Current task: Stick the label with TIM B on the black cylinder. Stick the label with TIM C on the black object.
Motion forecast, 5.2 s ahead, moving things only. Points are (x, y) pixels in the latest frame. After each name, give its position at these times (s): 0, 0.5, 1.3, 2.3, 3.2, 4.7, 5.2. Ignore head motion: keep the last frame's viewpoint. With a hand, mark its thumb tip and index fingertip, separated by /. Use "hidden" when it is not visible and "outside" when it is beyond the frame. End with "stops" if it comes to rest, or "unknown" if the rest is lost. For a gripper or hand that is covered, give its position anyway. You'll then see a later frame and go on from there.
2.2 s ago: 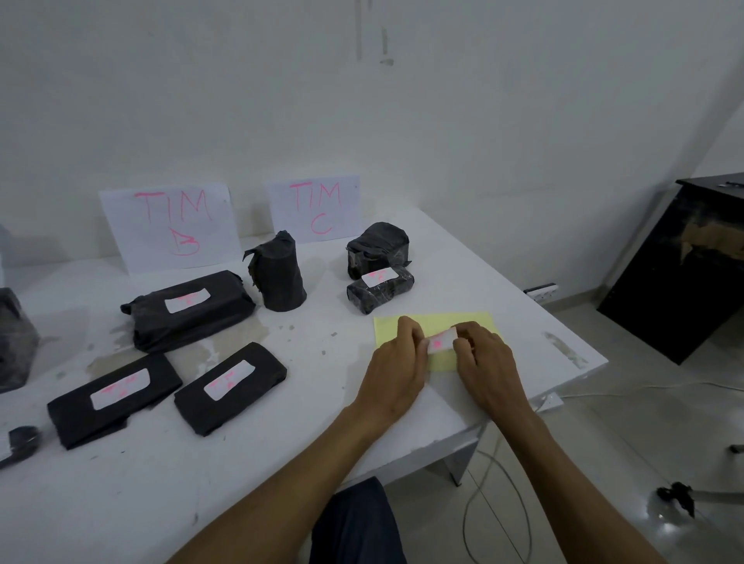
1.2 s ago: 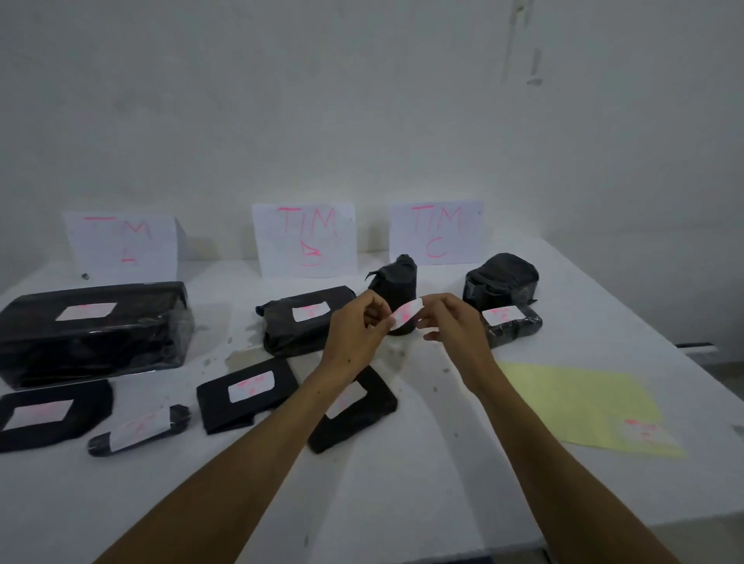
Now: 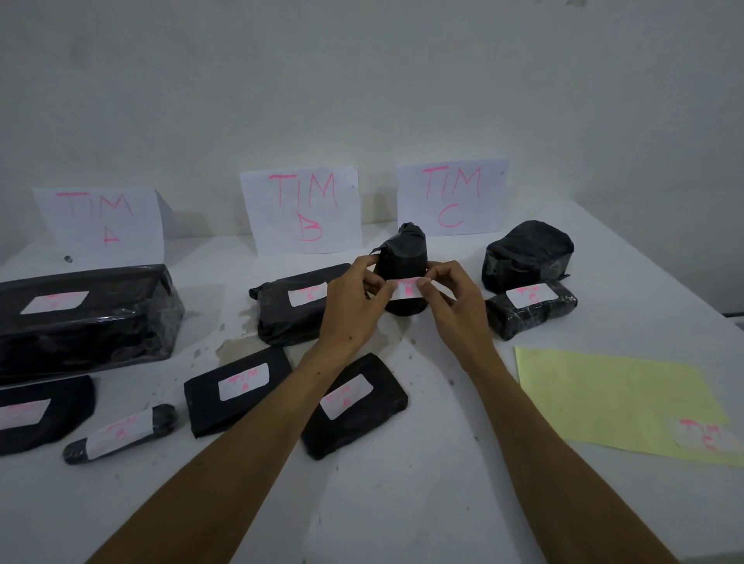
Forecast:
black wrapped cylinder: (403, 267) (403, 267) (397, 274) (396, 279) stops
left hand: (393, 280)/(380, 253) (393, 276)/(378, 257) (410, 282)/(372, 265) (397, 293)/(406, 236) (399, 291)/(404, 241) (398, 289)/(406, 244) (393, 293)/(371, 215)
right hand: (424, 281)/(427, 284) (424, 277)/(426, 277) (421, 280)/(425, 269) (419, 302)/(421, 291) (401, 299)/(418, 280) (402, 317)/(420, 290) (446, 337)/(443, 319)

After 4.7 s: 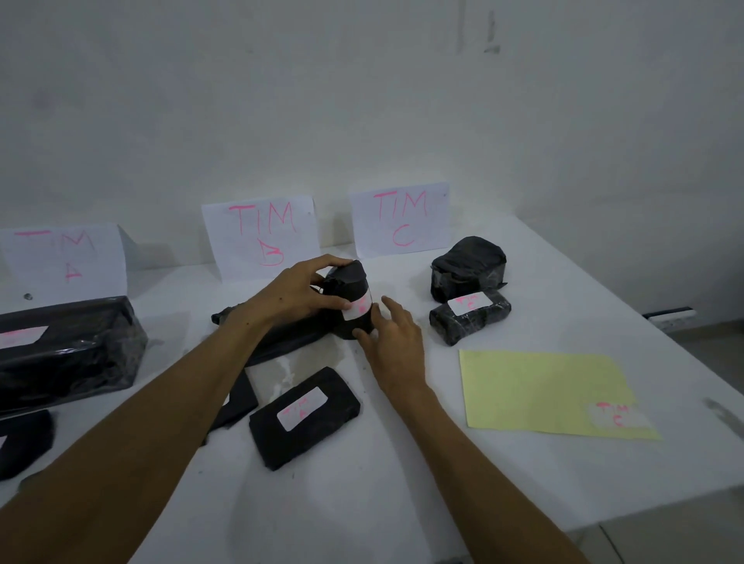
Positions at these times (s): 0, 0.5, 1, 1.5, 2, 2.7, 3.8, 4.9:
white TIM C label: (616, 414) (616, 414) (616, 414) (616, 414) (617, 416) (615, 413) (536, 316) (471, 254)
left hand: (349, 305)/(355, 263) (345, 309)/(321, 239) (504, 346)/(513, 326) (605, 422)/(600, 390) (617, 426)/(604, 391) (616, 430)/(597, 389) (525, 306)/(520, 312) (462, 252)/(458, 256)
right hand: (357, 330)/(374, 304) (394, 345)/(392, 329) (567, 361)/(556, 360) (654, 415)/(647, 409) (639, 407)/(645, 406) (645, 395)/(664, 406) (547, 318)/(564, 321) (480, 242)/(487, 239)

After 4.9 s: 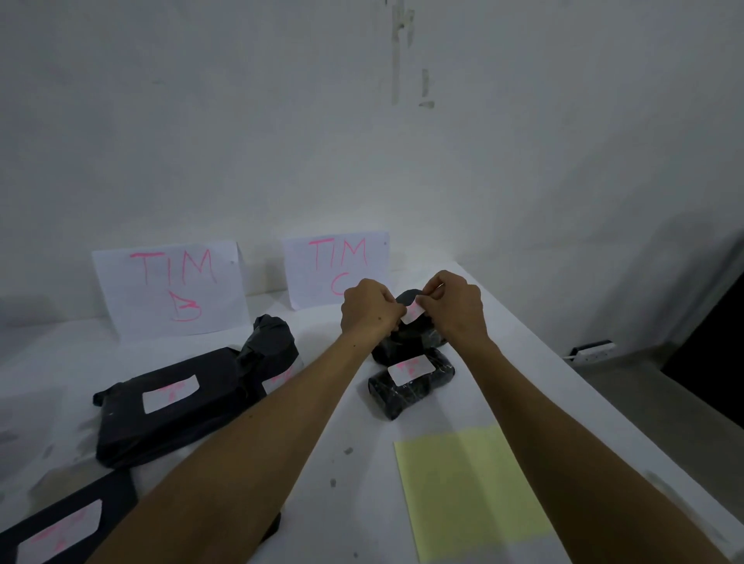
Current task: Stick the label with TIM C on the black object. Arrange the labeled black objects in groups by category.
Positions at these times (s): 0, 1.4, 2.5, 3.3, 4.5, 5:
flat rounded black packet: (271, 526) (271, 526) (271, 526) (271, 526) (213, 513) (225, 510)
left hand: (402, 310)/(397, 314) (402, 340)/(404, 308) (359, 393)/(370, 391) outside outside/(157, 562) outside/(162, 549)
right hand: (420, 298)/(427, 296) (436, 334)/(425, 288) (417, 364)/(411, 350) (226, 537)/(246, 484) outside/(180, 562) outside/(217, 554)

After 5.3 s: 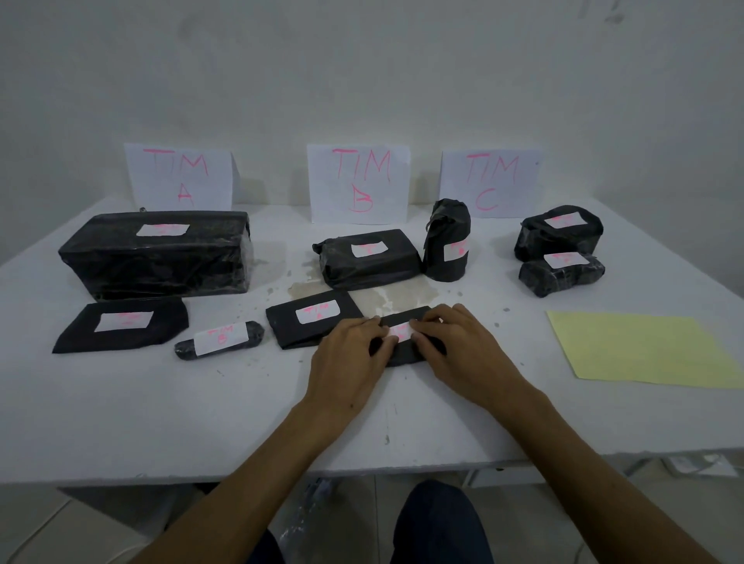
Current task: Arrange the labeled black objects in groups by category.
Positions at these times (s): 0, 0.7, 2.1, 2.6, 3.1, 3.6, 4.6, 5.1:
left hand: (393, 335)/(388, 327) (388, 337)/(377, 321) (384, 337)/(382, 329) (387, 336)/(382, 327) (384, 345)/(377, 330) (383, 348)/(377, 334) (381, 354)/(377, 332) (355, 325)/(336, 300)
right hand: (418, 334)/(414, 324) (427, 332)/(421, 311) (422, 335)/(419, 321) (405, 339)/(399, 331) (394, 343)/(387, 335) (395, 352)/(386, 340) (425, 334)/(418, 317) (416, 340)/(419, 314)

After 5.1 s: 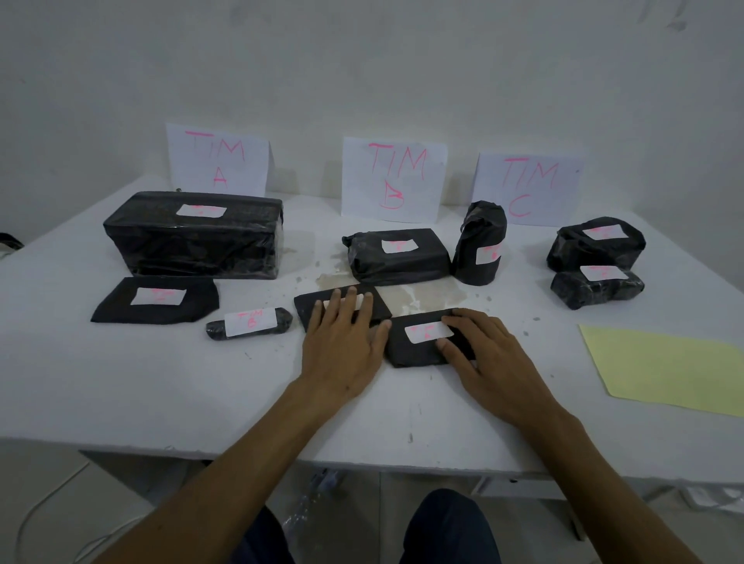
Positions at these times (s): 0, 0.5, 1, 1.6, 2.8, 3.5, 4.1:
flat rounded black packet: (429, 337) (426, 338) (425, 338) (437, 344) (436, 341) (352, 362) (357, 356)
flat notched black packet: (343, 308) (343, 308) (344, 309) (344, 310) (338, 382) (265, 404) (265, 390)
small slim black package: (249, 323) (249, 323) (249, 323) (249, 323) (249, 323) (249, 323) (312, 299)
left hand: (384, 321)/(365, 294) (386, 332)/(367, 292) (384, 334)/(370, 296) (379, 341)/(348, 298) (355, 402)/(385, 369) (336, 404)/(329, 335) (349, 407)/(357, 342)
right hand: (445, 341)/(448, 315) (426, 362)/(432, 307) (426, 362)/(434, 307) (430, 366)/(452, 326) (429, 357)/(450, 314) (342, 322)/(338, 314) (325, 308)/(325, 287)

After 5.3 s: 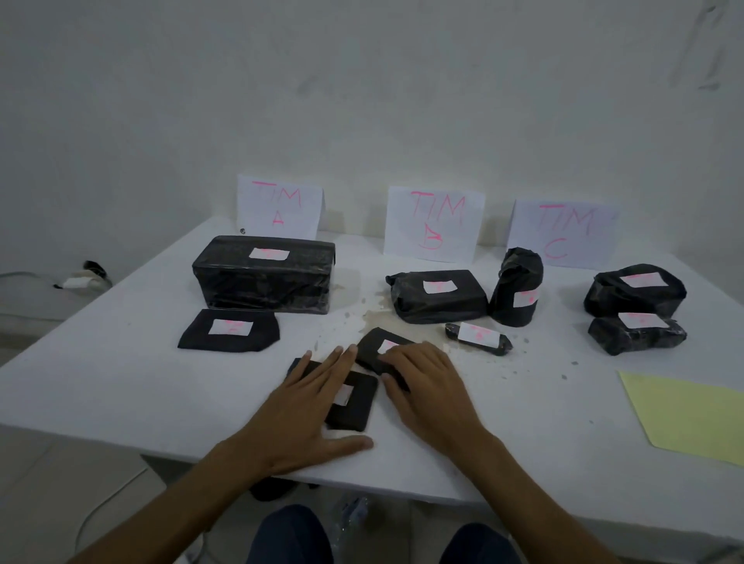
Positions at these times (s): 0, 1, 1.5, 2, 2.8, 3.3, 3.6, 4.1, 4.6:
flat notched black packet: (331, 394) (322, 372) (320, 363) (320, 363) (300, 359) (291, 360) (270, 383) (248, 389) (248, 382)
flat tapered black packet: (230, 330) (230, 330) (230, 330) (230, 330) (230, 330) (226, 326) (229, 327) (292, 339) (296, 340)
left hand: (371, 438)/(353, 347) (308, 389)/(308, 368) (311, 382)/(301, 362) (312, 386)/(322, 350) (294, 369)/(295, 352) (250, 329)/(212, 308) (250, 322)/(213, 313) (263, 339)/(262, 320) (293, 385)/(267, 331)
right hand: (386, 375)/(383, 359) (337, 392)/(339, 379) (336, 380)/(340, 373) (332, 380)/(334, 374) (312, 376)/(315, 367) (301, 378)/(308, 342) (284, 400)/(288, 357) (298, 347)/(296, 323) (304, 363)/(299, 338)

